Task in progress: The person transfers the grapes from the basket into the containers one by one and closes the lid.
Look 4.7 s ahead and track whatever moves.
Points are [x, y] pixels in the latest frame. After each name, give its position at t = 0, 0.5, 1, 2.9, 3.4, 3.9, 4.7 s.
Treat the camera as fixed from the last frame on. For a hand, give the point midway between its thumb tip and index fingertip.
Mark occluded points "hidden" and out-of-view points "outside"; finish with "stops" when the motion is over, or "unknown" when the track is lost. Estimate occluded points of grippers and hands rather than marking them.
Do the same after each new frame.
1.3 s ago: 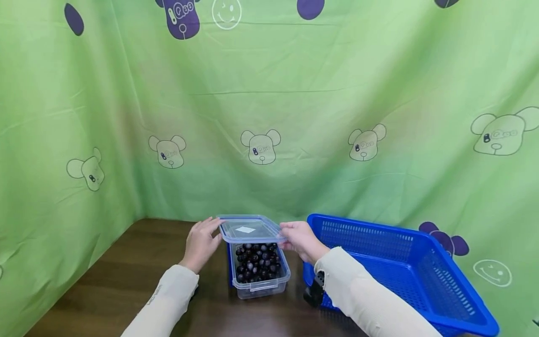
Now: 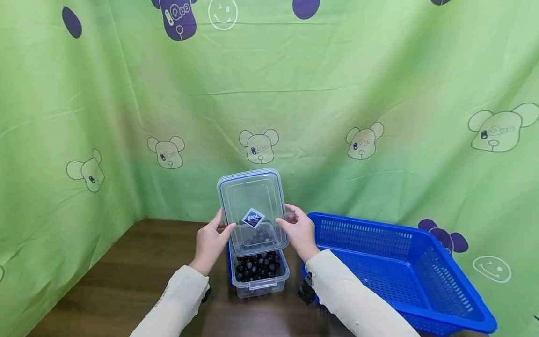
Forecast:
clear plastic lid with diamond label: [253, 213] [252, 213] [251, 223] [253, 243] stops
left hand: [242, 214] [239, 214] [240, 218] [246, 242] [248, 248] stops
right hand: [294, 212] [293, 211] [290, 216] [289, 249] stops

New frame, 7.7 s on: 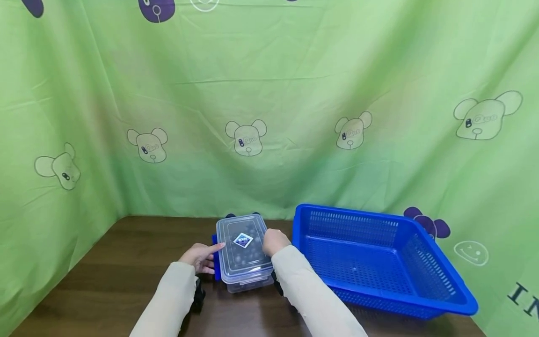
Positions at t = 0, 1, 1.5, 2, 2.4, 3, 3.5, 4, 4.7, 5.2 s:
clear plastic lid with diamond label: [244, 244] [245, 244] [244, 245] [235, 246] [218, 249] [211, 251] stops
clear plastic container of grapes: [245, 257] [246, 257] [245, 258] [236, 259] [219, 261] [212, 263] stops
left hand: [234, 250] [237, 247] [237, 246] [227, 247] [213, 248] [205, 248] stops

